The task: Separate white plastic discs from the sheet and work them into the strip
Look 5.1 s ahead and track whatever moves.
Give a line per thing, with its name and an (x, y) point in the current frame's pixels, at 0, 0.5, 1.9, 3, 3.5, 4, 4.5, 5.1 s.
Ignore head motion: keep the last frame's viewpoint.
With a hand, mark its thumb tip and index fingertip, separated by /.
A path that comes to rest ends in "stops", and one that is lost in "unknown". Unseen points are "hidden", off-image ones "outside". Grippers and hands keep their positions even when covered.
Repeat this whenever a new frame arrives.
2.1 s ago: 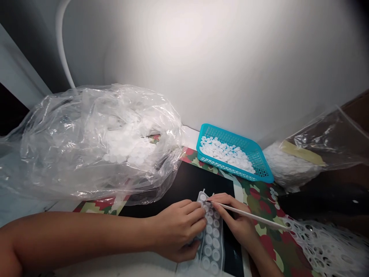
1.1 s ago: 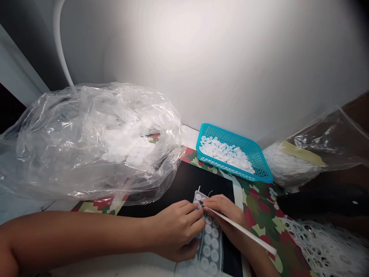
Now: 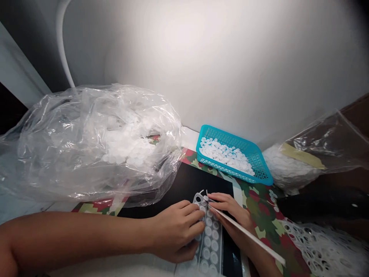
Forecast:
thin white stick tool: (245, 232) (244, 236) (241, 240) (233, 241) (233, 231) (245, 224) (240, 229) (239, 238)
left hand: (198, 244)/(204, 232) (198, 244)/(206, 227) (197, 242)/(202, 231) (197, 243)/(202, 231) (197, 242)/(205, 224) (198, 242)/(206, 212) stops
right hand: (215, 210)/(210, 208) (213, 217)/(207, 216) (213, 219)/(207, 214) (214, 213)/(204, 206) (217, 202)/(210, 197) (216, 207)/(214, 209) (213, 208)/(207, 207) (215, 213)/(207, 210)

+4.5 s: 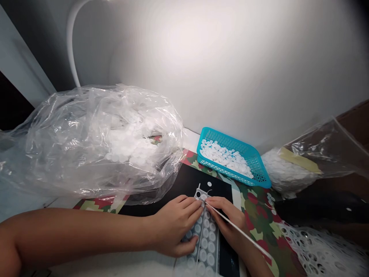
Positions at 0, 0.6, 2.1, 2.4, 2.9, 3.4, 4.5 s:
thin white stick tool: (238, 229) (237, 238) (243, 242) (237, 242) (257, 229) (236, 216) (238, 212)
left hand: (198, 240)/(206, 212) (198, 240)/(206, 212) (198, 260)/(214, 225) (198, 261)/(213, 227) stops
right hand: (212, 209)/(206, 208) (214, 213)/(206, 210) (220, 218)/(215, 217) (222, 217)/(213, 211) (224, 208)/(222, 212) (215, 196)/(212, 194) (220, 190)/(216, 185)

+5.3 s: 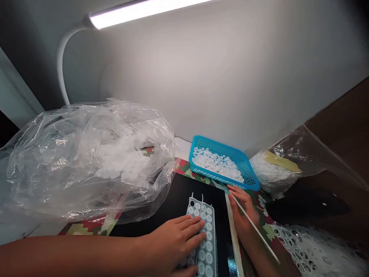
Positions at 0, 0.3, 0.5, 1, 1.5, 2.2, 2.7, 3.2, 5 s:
thin white stick tool: (254, 226) (243, 226) (237, 227) (232, 239) (225, 238) (233, 223) (241, 219) (235, 233) (230, 230)
translucent sheet of white discs: (199, 245) (197, 241) (194, 239) (194, 241) (194, 239) (194, 239) (194, 240) (194, 237) hidden
left hand: (194, 275)/(208, 237) (185, 258)/(203, 223) (183, 255)/(200, 222) (184, 254)/(205, 230) (192, 256)/(205, 230) (194, 256)/(206, 228) (191, 256)/(207, 230) (192, 253)/(205, 229) unknown
right hand: (230, 198)/(228, 194) (219, 202)/(216, 200) (212, 209)/(209, 207) (211, 217)/(206, 216) (212, 209)/(203, 204) (214, 201)/(210, 203) (218, 199)/(217, 200) (210, 218)/(207, 218) (212, 218)/(209, 220)

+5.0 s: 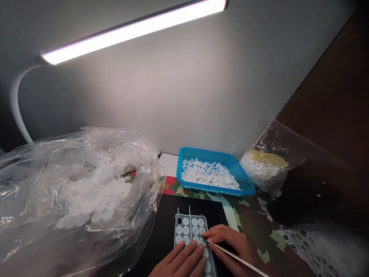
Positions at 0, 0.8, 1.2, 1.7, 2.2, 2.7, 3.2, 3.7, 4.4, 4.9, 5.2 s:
thin white stick tool: (236, 258) (245, 267) (235, 264) (246, 257) (238, 272) (243, 268) (252, 245) (236, 263) (228, 259) (223, 251) (222, 253)
translucent sheet of white discs: hidden (195, 265) (195, 266) (196, 272) outside outside outside outside outside outside outside
right hand: (214, 246)/(211, 249) (214, 247)/(208, 248) (214, 238)/(204, 235) (213, 241)/(209, 245) (209, 247)/(202, 246) (215, 258)/(210, 257) (222, 241)/(217, 241) (206, 248)/(202, 245) (200, 249)/(194, 249) (196, 241)/(192, 245) (193, 243)/(190, 246)

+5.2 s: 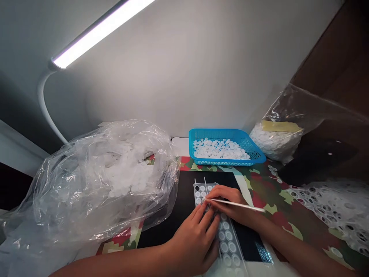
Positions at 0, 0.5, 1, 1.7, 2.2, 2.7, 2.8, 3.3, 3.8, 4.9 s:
thin white stick tool: (234, 204) (232, 208) (233, 194) (232, 203) (233, 212) (233, 210) (234, 202) (244, 210) (239, 216) (249, 209)
left hand: (216, 245)/(222, 218) (217, 245)/(221, 217) (216, 245)/(222, 217) (217, 245)/(221, 219) (219, 244)/(220, 221) (216, 243)/(221, 216) (216, 243)/(221, 217) (217, 242)/(220, 216) (216, 239)/(221, 215) (219, 242)/(219, 210)
right hand: (210, 200)/(207, 203) (210, 203)/(203, 202) (210, 194)/(207, 197) (210, 204)/(210, 206) (210, 206)/(207, 209) (211, 196)/(208, 201) (212, 197)/(212, 202) (219, 207)/(216, 209) (221, 199)/(212, 198) (222, 200)/(219, 202)

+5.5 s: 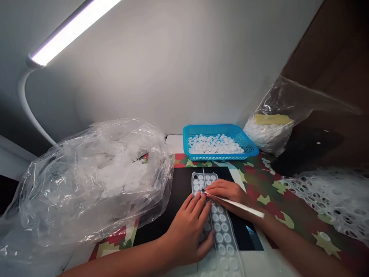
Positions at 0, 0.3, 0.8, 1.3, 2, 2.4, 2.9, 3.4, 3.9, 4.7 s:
thin white stick tool: (234, 203) (231, 204) (236, 196) (233, 196) (234, 196) (234, 199) (234, 202) (238, 197) (247, 203) (247, 210)
left hand: (214, 235)/(213, 205) (215, 236)/(213, 206) (215, 236)/(213, 205) (215, 235)/(213, 205) (215, 234)/(213, 205) (215, 235)/(213, 205) (216, 235)/(213, 205) (215, 236)/(214, 206) (213, 237)/(221, 207) (214, 237)/(220, 208)
right hand: (212, 195)/(206, 196) (211, 189)/(205, 188) (214, 193)/(212, 197) (211, 193)/(208, 195) (211, 193)/(206, 193) (213, 194)/(203, 190) (213, 193)/(203, 192) (217, 192)/(211, 193) (222, 198)/(216, 196) (221, 198)/(214, 198)

